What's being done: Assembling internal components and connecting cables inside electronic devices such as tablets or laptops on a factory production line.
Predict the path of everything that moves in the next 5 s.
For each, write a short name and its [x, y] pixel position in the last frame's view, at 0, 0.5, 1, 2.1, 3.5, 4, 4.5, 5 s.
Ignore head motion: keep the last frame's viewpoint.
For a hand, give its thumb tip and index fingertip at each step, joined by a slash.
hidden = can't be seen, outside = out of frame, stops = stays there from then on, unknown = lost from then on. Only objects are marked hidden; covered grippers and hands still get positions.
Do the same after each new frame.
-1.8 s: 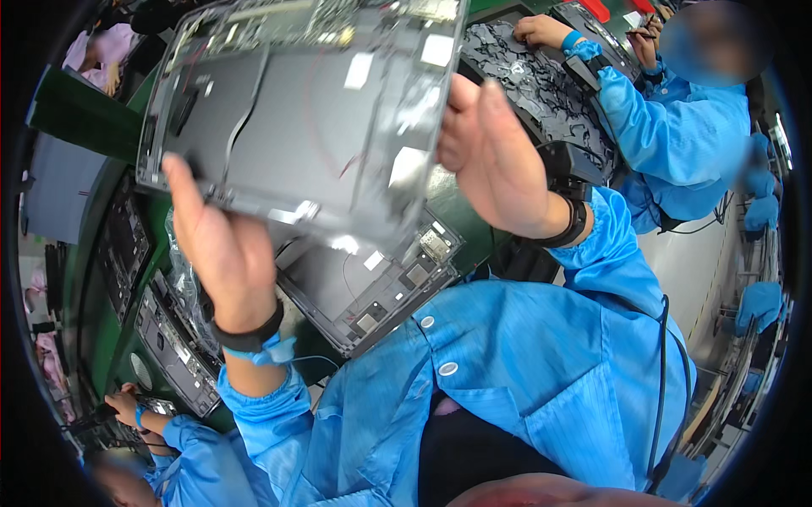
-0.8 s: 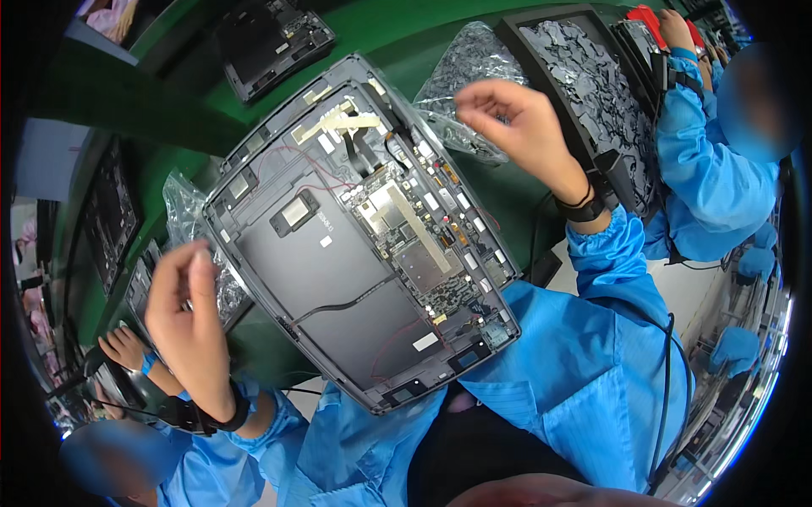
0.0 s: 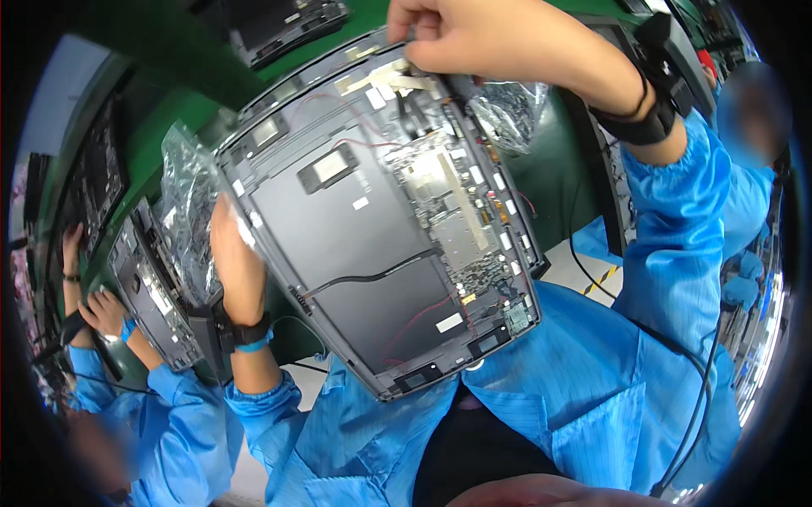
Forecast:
open grey tablet chassis: [378, 228] [377, 229] [386, 224] [400, 236] stops
small dark button strip: hidden hidden hidden [292, 97] [360, 53] [363, 57] [367, 52] hidden
left hand: [252, 220]/[244, 196] [242, 204]/[241, 185] [238, 197]/[233, 188] [275, 146]/[262, 89] [342, 67]/[337, 53] [352, 71]/[348, 60] [360, 71]/[343, 72] [364, 57]/[357, 48]
right hand: [415, 48]/[416, 41] [432, 52]/[428, 39] [427, 55]/[418, 42] [367, 92]/[339, 60] [396, 55]/[384, 49] [408, 59]/[413, 47] [394, 49]/[393, 44] [472, 72]/[508, 59]

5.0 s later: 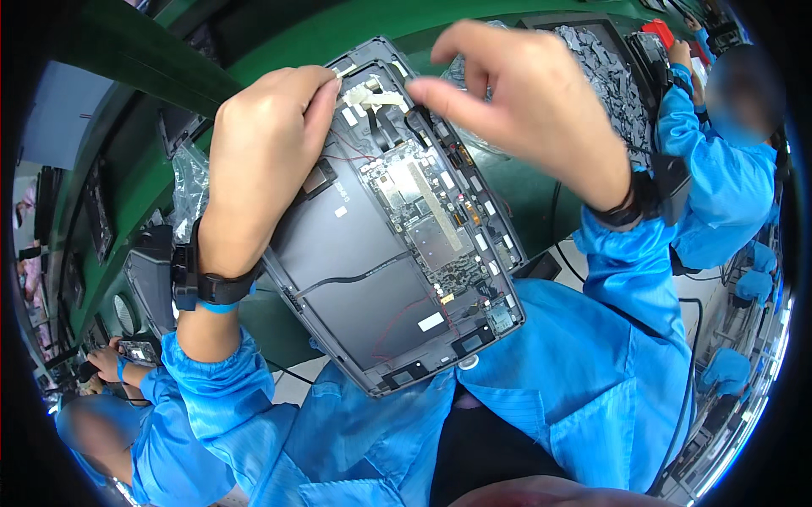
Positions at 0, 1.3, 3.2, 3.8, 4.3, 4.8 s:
open grey tablet chassis: [378, 234] [378, 234] [344, 204] outside outside outside
flat grey cover plate: hidden [364, 96] [322, 10] hidden hidden hidden
flat grey cover plate: hidden hidden hidden [372, 54] [366, 69] [356, 65]
left hand: [332, 87]/[326, 79] [322, 90]/[325, 76] [239, 308]/[227, 267] [256, 224]/[251, 191] [356, 94]/[350, 49] [334, 104]/[340, 70]
right hand: [424, 92]/[463, 73] [402, 136]/[394, 115] [453, 210]/[426, 102] outside outside [383, 96]/[388, 88]

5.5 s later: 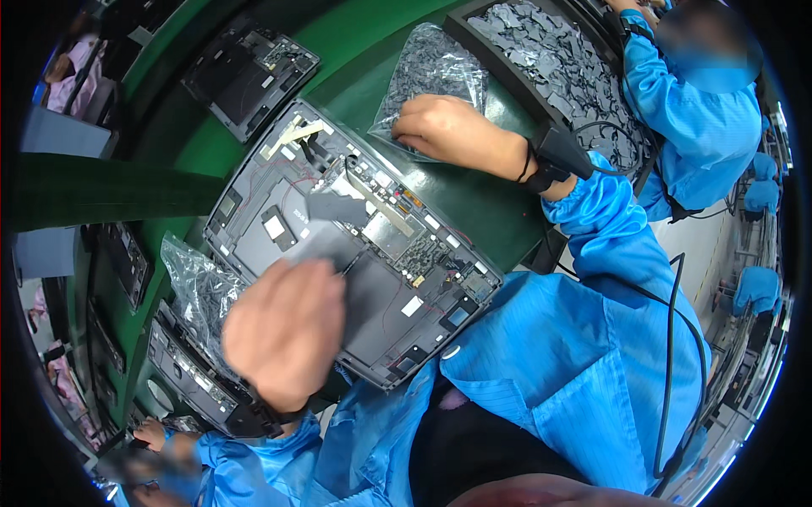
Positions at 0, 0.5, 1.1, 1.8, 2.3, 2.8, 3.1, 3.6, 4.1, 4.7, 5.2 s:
flat grey cover plate: [336, 209] [320, 210] [320, 210] [320, 210] [320, 210] [320, 210] [320, 210] [320, 210] [320, 210] [320, 210] [301, 207]
small dark button strip: hidden hidden hidden [286, 251] [288, 249] [256, 235] [253, 224] [265, 136] [269, 136] [277, 134] hidden
left hand: [312, 284]/[308, 277] [244, 289]/[238, 282] [220, 301]/[217, 298] [282, 268]/[268, 252] [286, 267]/[271, 252] [251, 255]/[230, 217] [242, 242]/[218, 208] [245, 153]/[242, 137] [262, 149]/[258, 143] [271, 150]/[265, 138] [305, 249]/[296, 201]
right hand: [405, 139]/[400, 134] [409, 125]/[402, 120] [309, 103]/[308, 92] [307, 94]/[314, 89] [309, 100]/[319, 87] [282, 135]/[278, 118] [264, 209]/[247, 195] [292, 121]/[289, 112] [293, 122]/[290, 115] [298, 128]/[289, 122] [314, 130]/[302, 117]

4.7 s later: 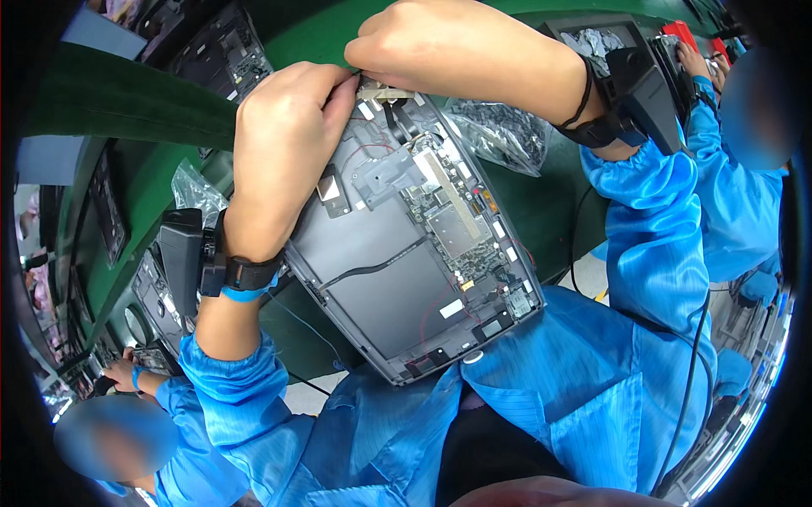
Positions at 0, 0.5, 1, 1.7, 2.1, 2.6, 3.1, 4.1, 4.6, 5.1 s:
open grey tablet chassis: [396, 231] [396, 231] [396, 231] [396, 231] [396, 231] [391, 224] outside [214, 62] stops
flat grey cover plate: [387, 176] [369, 161] [380, 88] [387, 88] [369, 88] [388, 62] outside hidden hidden hidden
left hand: [347, 89]/[345, 74] [356, 207]/[365, 153] [343, 109]/[351, 68] [351, 87]/[348, 81] [289, 144]/[262, 88] [331, 284]/[288, 227] [305, 253]/[254, 188] [314, 237]/[303, 205] [355, 128]/[350, 93] [349, 126]/[352, 101]
right hand: [384, 75]/[374, 65] [415, 83]/[407, 65] [437, 127]/[421, 109] [445, 126]/[399, 103] [481, 134]/[447, 80] [512, 253]/[486, 173] outside outside [448, 132]/[445, 123] [426, 145]/[402, 118]

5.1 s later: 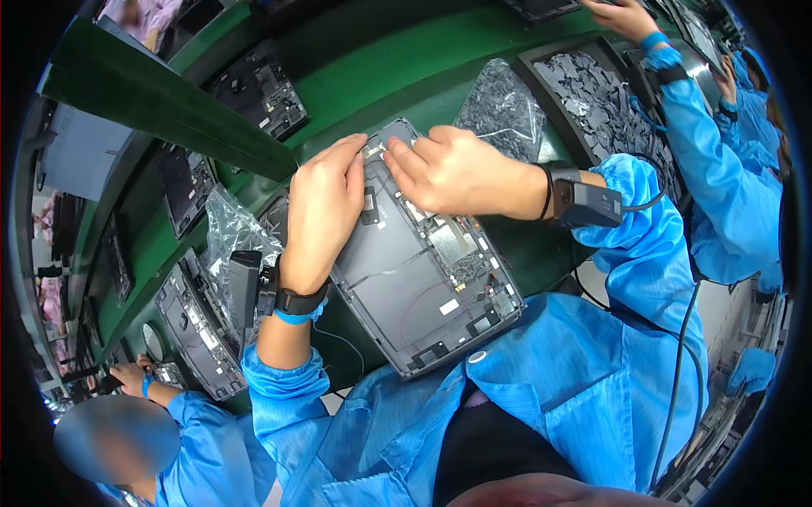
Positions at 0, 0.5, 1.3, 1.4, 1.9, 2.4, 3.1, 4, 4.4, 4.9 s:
flat grey cover plate: [391, 142] [387, 141] [407, 217] stops
small dark button strip: hidden hidden hidden hidden hidden hidden hidden [337, 198] [340, 197] [369, 130]
left hand: [358, 156]/[359, 136] [357, 155]/[358, 135] [299, 273]/[294, 259] [297, 272]/[292, 260] [297, 280]/[290, 266] [308, 260]/[303, 253] [308, 267]/[302, 259] [333, 218]/[324, 199] [333, 208]/[314, 185] [337, 156]/[338, 132]
right hand: [422, 170]/[401, 148] [413, 168]/[395, 159] [501, 172]/[492, 164] [505, 173]/[494, 164] [502, 182]/[501, 175] [463, 116]/[452, 107] [400, 126]/[407, 122] [416, 120]/[409, 110] [395, 127]/[384, 112] [400, 129]/[402, 125]

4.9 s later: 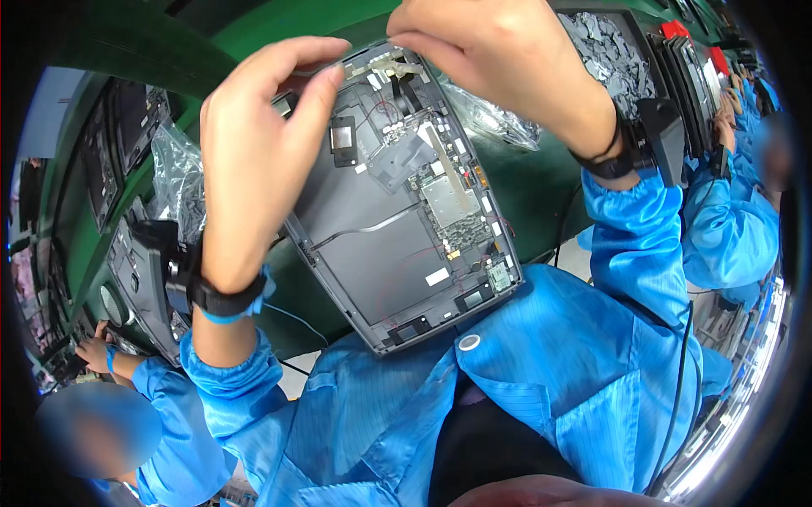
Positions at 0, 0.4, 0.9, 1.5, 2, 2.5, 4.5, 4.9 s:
open grey tablet chassis: [391, 203] [391, 203] [391, 203] [391, 203] [391, 203] [391, 203] [388, 197] [380, 184]
flat grey cover plate: [398, 162] [398, 162] [398, 162] [398, 162] [400, 162] [401, 90] hidden hidden
left hand: [330, 73]/[335, 44] [358, 58]/[354, 47] [365, 58]/[357, 52] [358, 62]/[355, 52] [388, 184]/[375, 146] [399, 75]/[399, 76] [328, 250]/[304, 213] [329, 240]/[298, 199]
right hand: [422, 47]/[427, 41] [405, 47]/[398, 43] [400, 32]/[409, 33] [397, 50]/[399, 43] [452, 114]/[439, 97] [449, 126]/[436, 104] [470, 185]/[462, 125] [474, 201]/[468, 123]

